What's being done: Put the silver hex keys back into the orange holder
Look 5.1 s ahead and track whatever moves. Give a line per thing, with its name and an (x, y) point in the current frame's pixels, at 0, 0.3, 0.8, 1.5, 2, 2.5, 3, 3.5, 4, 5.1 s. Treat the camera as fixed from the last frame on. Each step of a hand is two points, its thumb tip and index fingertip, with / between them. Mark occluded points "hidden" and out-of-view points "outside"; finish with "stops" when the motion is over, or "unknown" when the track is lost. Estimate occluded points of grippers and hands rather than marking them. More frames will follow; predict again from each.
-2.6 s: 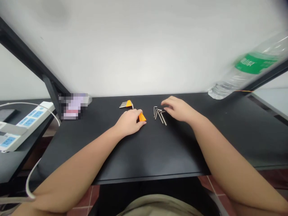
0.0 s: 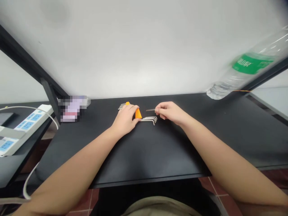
large silver hex key: hidden hidden hidden (146, 121) (147, 114) (146, 116) (143, 120) stops
silver hex key: hidden hidden hidden hidden hidden hidden hidden (147, 121) (147, 115) hidden
right hand: (156, 112)/(157, 114) (159, 115)/(161, 117) (153, 121)/(154, 120) (154, 121)/(154, 123) (157, 114)/(154, 117) (151, 116)/(150, 116) (154, 118)/(153, 119) (156, 120)/(156, 121) (156, 116)/(155, 119) (153, 117)/(152, 118)

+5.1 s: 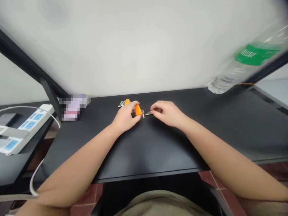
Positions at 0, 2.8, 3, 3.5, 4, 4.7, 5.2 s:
silver hex key: hidden (153, 121) (149, 120) (146, 111) (146, 110) hidden hidden
right hand: (153, 113)/(152, 114) (160, 127)/(160, 122) (156, 124)/(155, 122) (152, 111)/(153, 112) (150, 109)/(152, 111) (157, 114)/(156, 114) (159, 117)/(159, 118)

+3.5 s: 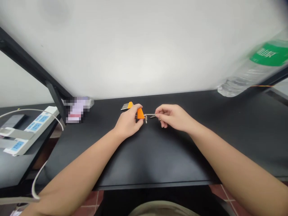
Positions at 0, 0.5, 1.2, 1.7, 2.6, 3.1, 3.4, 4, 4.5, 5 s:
orange hex key holder: (140, 113) (142, 114) (140, 115) (141, 114) (145, 120) (144, 119) (143, 118) stops
small silver hex key: hidden hidden hidden hidden hidden hidden (155, 116) (151, 116) (152, 114) (148, 112)
left hand: (141, 119)/(143, 108) (142, 120)/(144, 109) (139, 121)/(144, 110) (140, 120)/(141, 108) (146, 125)/(147, 115) (146, 124)/(145, 114) (146, 124)/(145, 115) (145, 122)/(147, 114) (146, 121)/(148, 112) (145, 119)/(148, 111)
right hand: (156, 115)/(157, 116) (154, 113)/(156, 115) (162, 117)/(160, 118) (163, 120)/(164, 122) (156, 118)/(153, 120) (153, 113)/(153, 112) (162, 116)/(161, 118) (160, 122)/(157, 121) (157, 115)/(157, 116) (147, 111)/(148, 115)

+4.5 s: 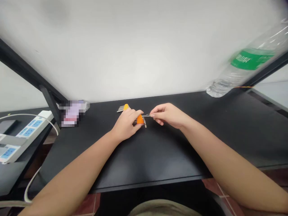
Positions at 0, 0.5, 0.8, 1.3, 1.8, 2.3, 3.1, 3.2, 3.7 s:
tiny silver hex key: hidden hidden hidden hidden hidden hidden hidden (152, 117) (146, 117)
left hand: (142, 123)/(144, 114) (140, 121)/(143, 113) (139, 121)/(141, 109) (140, 124)/(140, 114) (140, 123)/(141, 113) (140, 124)/(142, 114) (138, 122)/(139, 113) (138, 122)/(140, 113) (141, 125)/(142, 113)
right hand: (151, 116)/(152, 117) (142, 113)/(144, 117) (143, 121)/(139, 112) (156, 115)/(155, 118) (153, 121)/(152, 121) (150, 118)/(150, 119) (150, 117)/(147, 114) (155, 117)/(153, 115) (153, 121)/(152, 121)

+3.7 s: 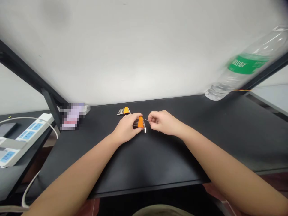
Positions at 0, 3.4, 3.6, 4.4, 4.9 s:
orange hex key holder: (141, 122) (149, 108) stops
orange hex key holder: (126, 110) (126, 112) (126, 111) (132, 121) (136, 124)
left hand: (141, 128)/(142, 116) (126, 116)/(127, 110) (126, 115)/(127, 110) (135, 122)/(134, 118) (139, 130)/(139, 123)

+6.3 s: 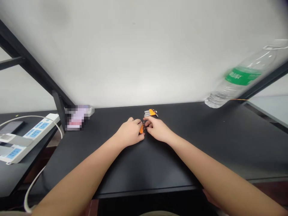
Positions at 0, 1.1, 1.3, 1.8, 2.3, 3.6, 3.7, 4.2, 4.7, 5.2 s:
bunch of silver hex keys: hidden hidden hidden hidden (145, 127) (149, 123) (152, 121) (155, 121) stops
right hand: (150, 129)/(143, 121) (148, 126)/(144, 122) (148, 125)/(144, 120) (145, 127)/(145, 128) (148, 128)/(146, 129) (157, 124)/(156, 122) (159, 122)/(157, 120) (147, 132)/(149, 134) (147, 132)/(147, 131) (153, 130)/(153, 130)

